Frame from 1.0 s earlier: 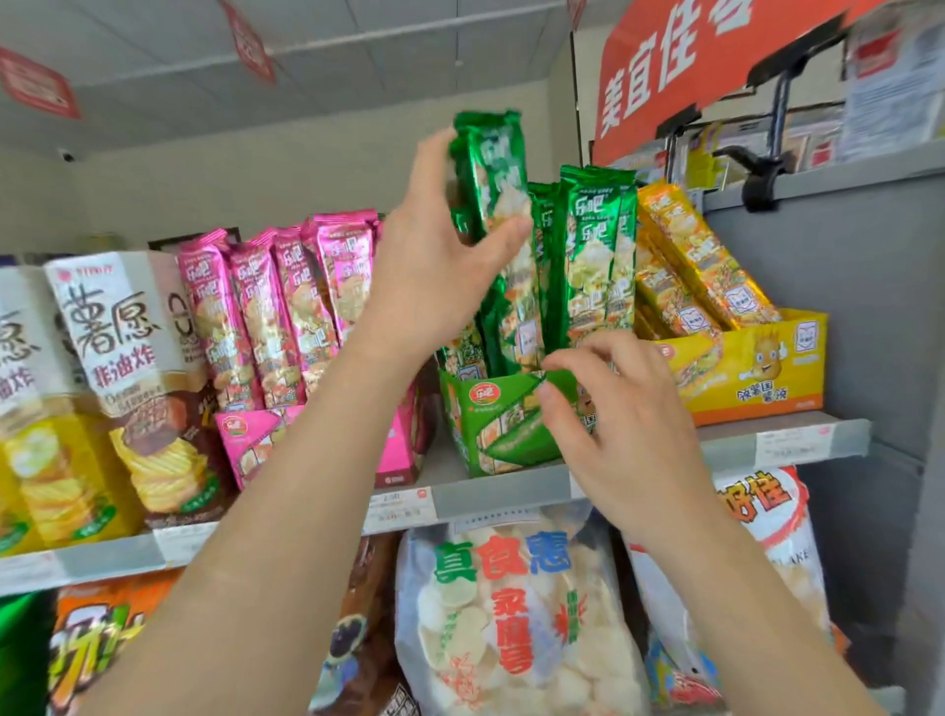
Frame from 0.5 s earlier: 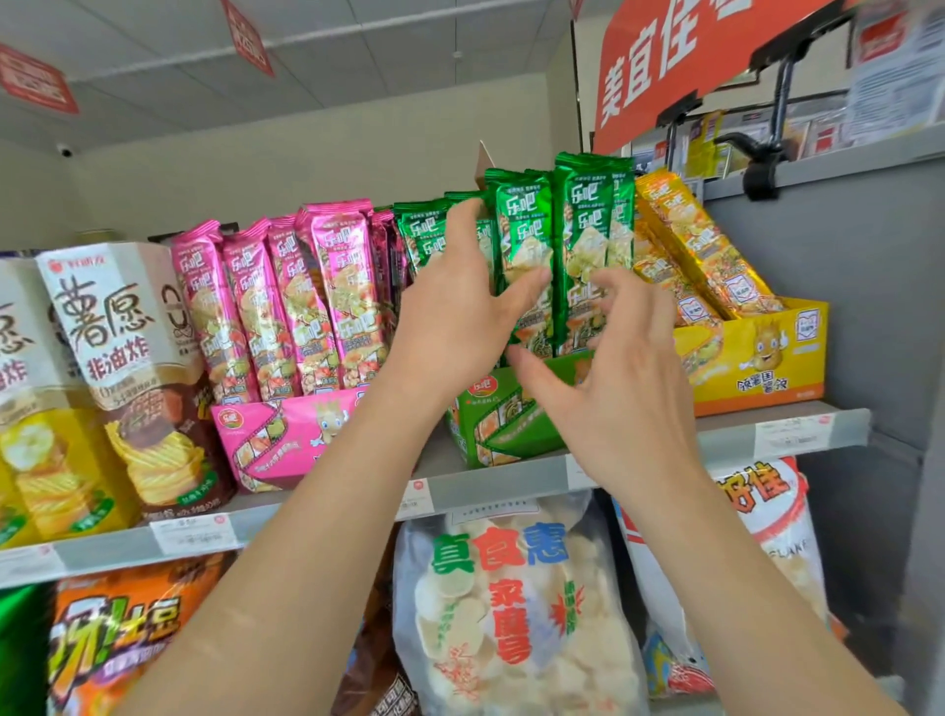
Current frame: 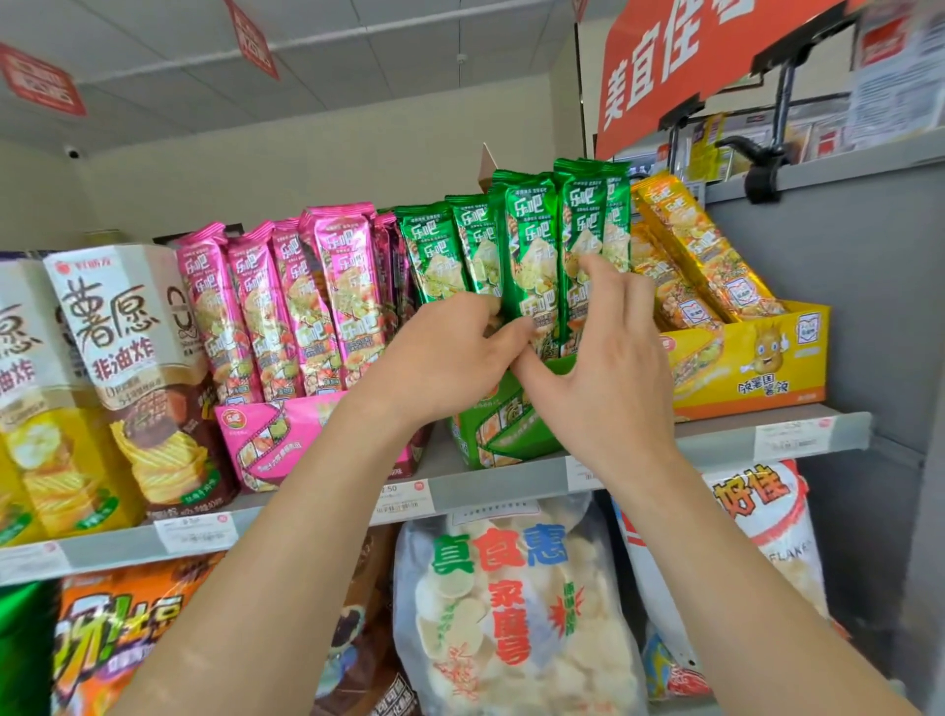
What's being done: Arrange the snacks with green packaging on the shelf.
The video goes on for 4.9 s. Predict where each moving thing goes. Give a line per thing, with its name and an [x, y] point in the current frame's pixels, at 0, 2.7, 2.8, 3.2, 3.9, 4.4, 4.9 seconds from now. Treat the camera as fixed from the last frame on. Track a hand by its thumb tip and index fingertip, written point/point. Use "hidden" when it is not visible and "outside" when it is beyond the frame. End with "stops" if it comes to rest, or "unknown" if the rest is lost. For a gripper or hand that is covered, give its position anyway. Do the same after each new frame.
green foil snack packet: [446, 303] [436, 419] [443, 420] [433, 419] [426, 425] [438, 488] [419, 442]
left hand: [532, 316]/[494, 356] [340, 234]/[358, 245] [349, 244]/[371, 258] [442, 338]/[438, 333] [445, 380]/[445, 379] [349, 364]/[410, 348] [447, 419]/[413, 396]
right hand: [517, 342]/[580, 257] [483, 539]/[477, 468] [497, 532]/[477, 469] [498, 516]/[473, 500] [456, 564]/[431, 559] [510, 578]/[460, 509] [528, 545]/[503, 464]

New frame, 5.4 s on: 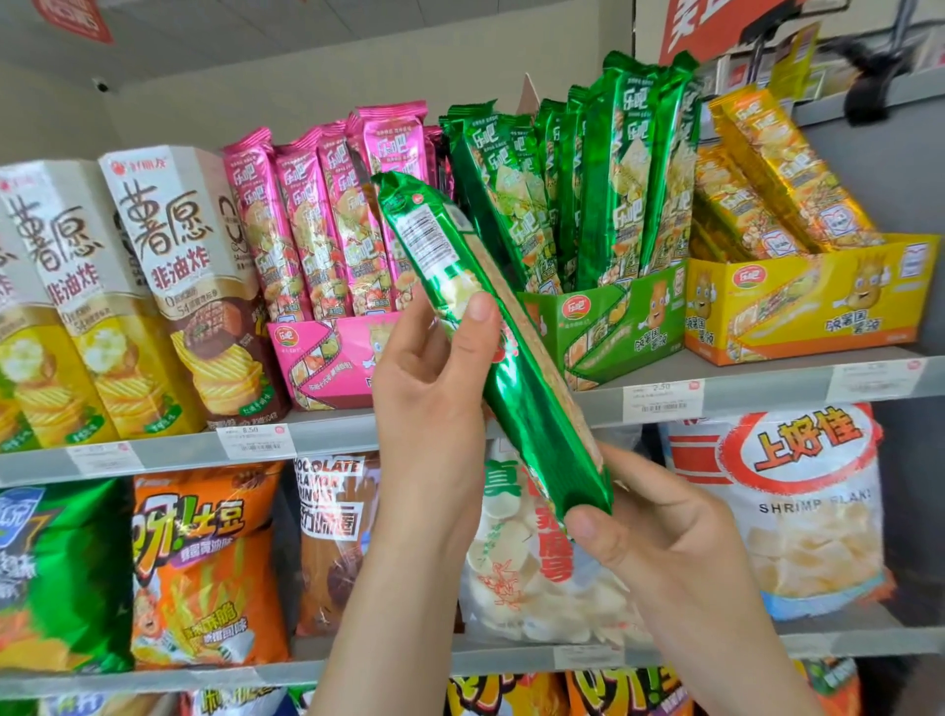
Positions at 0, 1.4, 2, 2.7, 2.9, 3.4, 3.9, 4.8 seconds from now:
green foil snack packet: [498, 347] [547, 323] [646, 52] [564, 22] [568, 86] [568, 211] [579, 205] [579, 205]
green foil snack packet: hidden hidden hidden hidden hidden [519, 242] [519, 242] [554, 27]
left hand: [496, 294]/[443, 274] [500, 155]/[496, 122] [510, 111]/[533, 77] [513, 206]/[532, 170] [521, 115]/[527, 71] [532, 159]/[525, 115] [531, 158]/[514, 140] outside
right hand: [558, 545]/[554, 445] [531, 529]/[569, 454] [636, 70]/outside [574, 6]/outside [560, 95]/outside [547, 107]/[554, 112] [558, 105]/[596, 104] [576, 121]/[604, 84]

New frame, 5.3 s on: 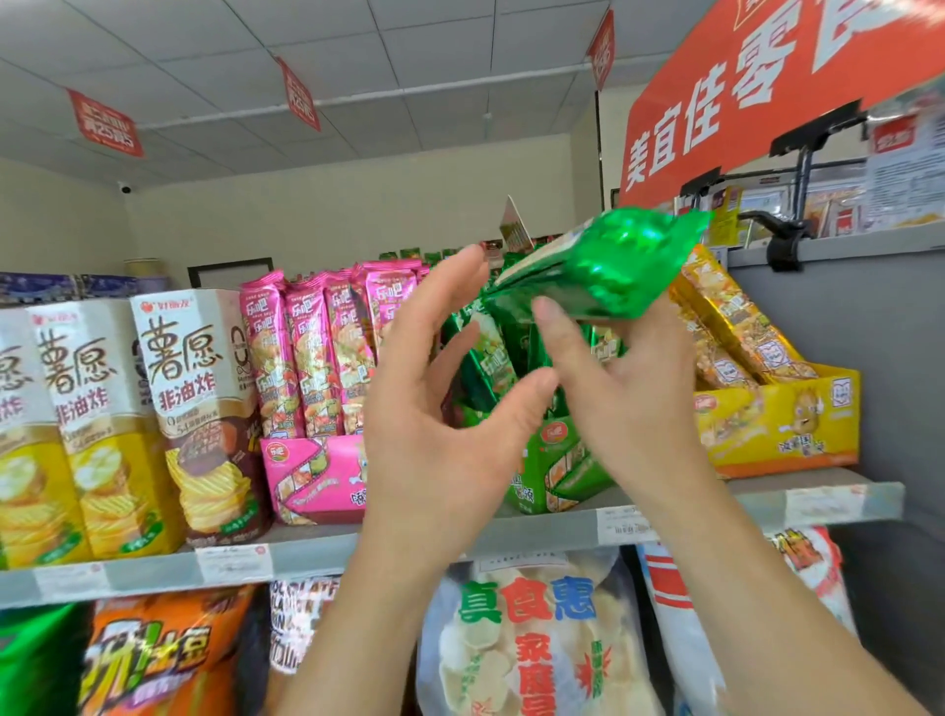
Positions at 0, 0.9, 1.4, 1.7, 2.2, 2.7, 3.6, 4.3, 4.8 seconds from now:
green foil snack packet: [583, 273] [605, 353] [600, 403] [555, 471] [524, 515] [518, 529] [548, 489] [515, 438] [546, 496]
left hand: [543, 367]/[491, 262] [574, 501]/[530, 450] [571, 563]/[585, 458] [562, 492]/[561, 469] [555, 402]/[543, 406] [516, 351]/[493, 340] [502, 332]/[565, 353] [446, 274]/[505, 281] [549, 323]/[583, 371]
right hand: [540, 303]/[552, 274] [608, 317]/[646, 256] [635, 259]/[619, 228] [600, 308]/[564, 352] [547, 396]/[511, 327] [543, 472]/[483, 519] [585, 516]/[537, 542] [524, 592]/[532, 508] [524, 443]/[600, 260]

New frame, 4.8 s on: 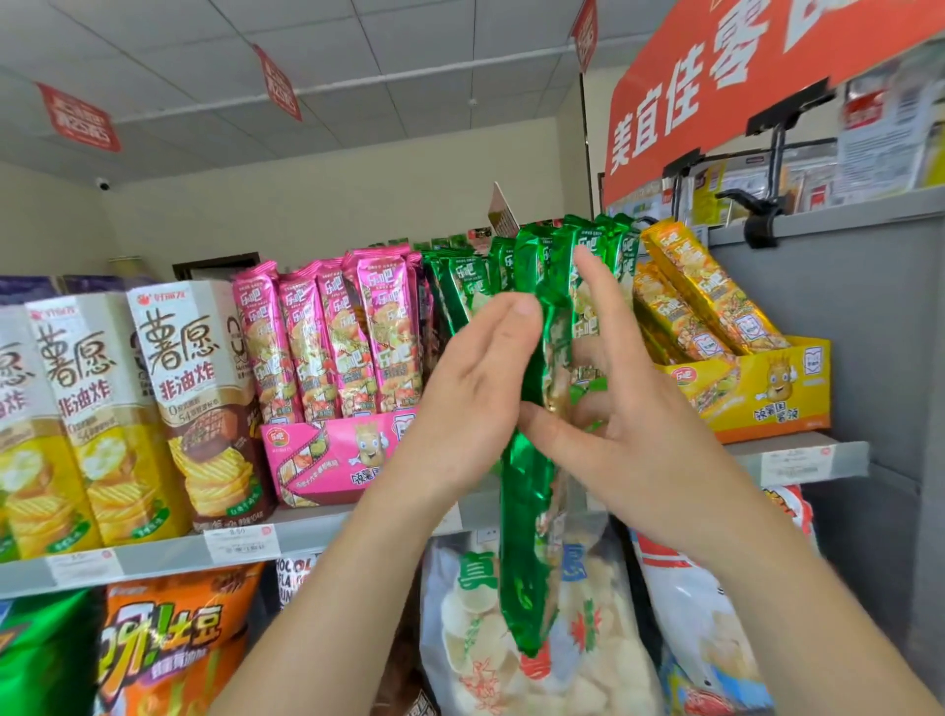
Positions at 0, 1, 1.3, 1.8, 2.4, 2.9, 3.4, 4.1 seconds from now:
green foil snack packet: [534, 458] [495, 231] [504, 326] [494, 330] [479, 336] stops
green foil snack packet: hidden [481, 340] [481, 340] [497, 335] [463, 325] [464, 334] [450, 328] [412, 259]
left hand: [534, 298]/[565, 342] [477, 283]/[456, 251] [482, 281]/[458, 241] [499, 289]/[498, 206] [455, 231]/[483, 225] [441, 263]/[463, 254] [454, 276]/[470, 240] [370, 137]/[350, 91]
right hand: [513, 411]/[578, 236] [482, 181]/[485, 112] [481, 267]/[498, 249] [501, 247]/[466, 169] [471, 269]/[478, 239] [480, 266]/[489, 254] [454, 264]/[470, 243] [484, 241]/[473, 202]

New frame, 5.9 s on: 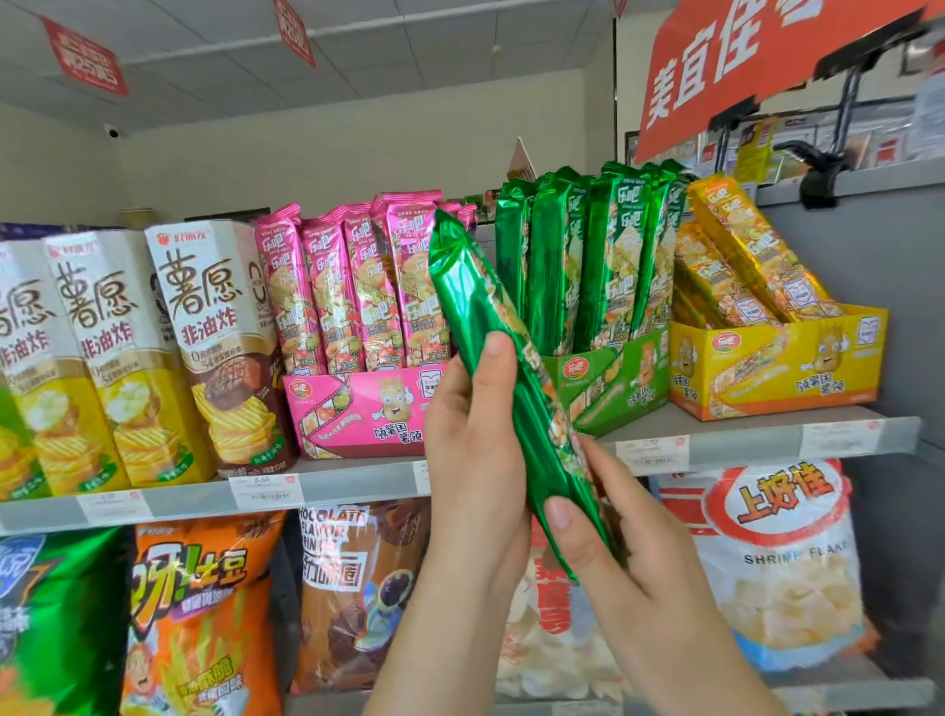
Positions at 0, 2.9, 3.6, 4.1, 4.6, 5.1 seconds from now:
green foil snack packet: [517, 391] [422, 241] [484, 161] [514, 286] [523, 285] [523, 285]
left hand: [509, 336]/[524, 345] [400, 74]/[430, 105] [499, 71]/[466, 22] [524, 215]/[508, 183] [499, 296]/[495, 197] [533, 312]/[487, 228]
right hand: [544, 505]/[537, 417] [530, 359]/[562, 359] [615, 362]/[626, 363] [611, 364]/[628, 365] [573, 375]/[590, 366] [574, 367]/[576, 356]

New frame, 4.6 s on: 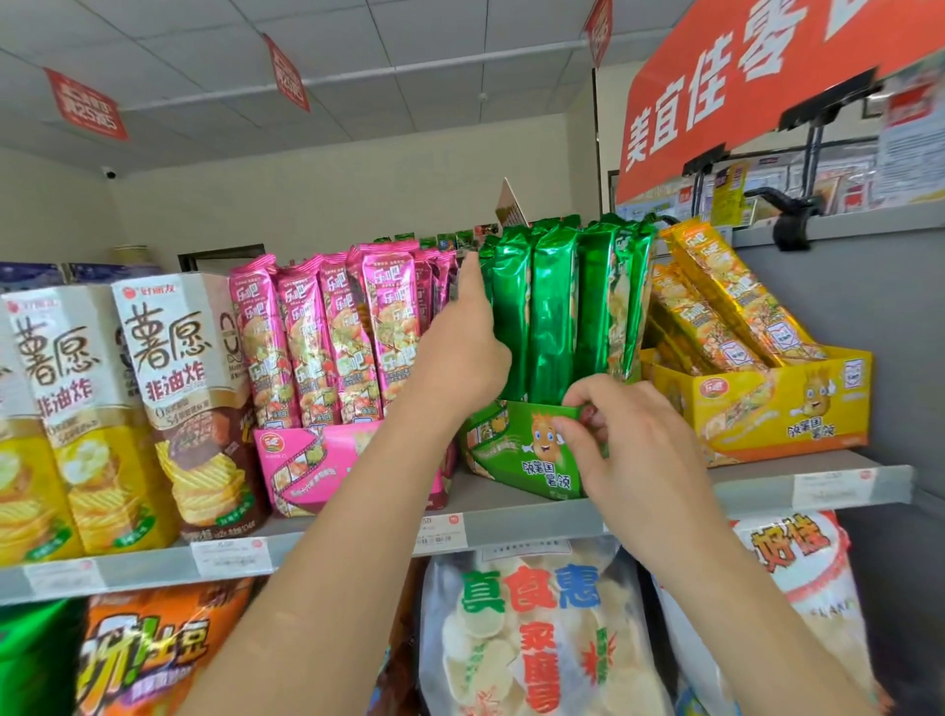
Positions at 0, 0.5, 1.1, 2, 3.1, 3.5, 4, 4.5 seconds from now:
green foil snack packet: hidden hidden [504, 337] [672, 367] [841, 560] outside [726, 650] [577, 586]
left hand: [478, 342]/[472, 244] [511, 359]/[463, 276] [499, 400]/[475, 306] [611, 482]/[599, 411] outside/[801, 575] outside [728, 595]/[712, 566] [531, 374]/[585, 388]
right hand: [554, 426]/[571, 416] [554, 418]/[556, 406] [490, 303]/[498, 235] [768, 260]/[703, 238] [881, 382]/[787, 387] [898, 475]/[756, 468] outside/[719, 681] outside/[565, 651]

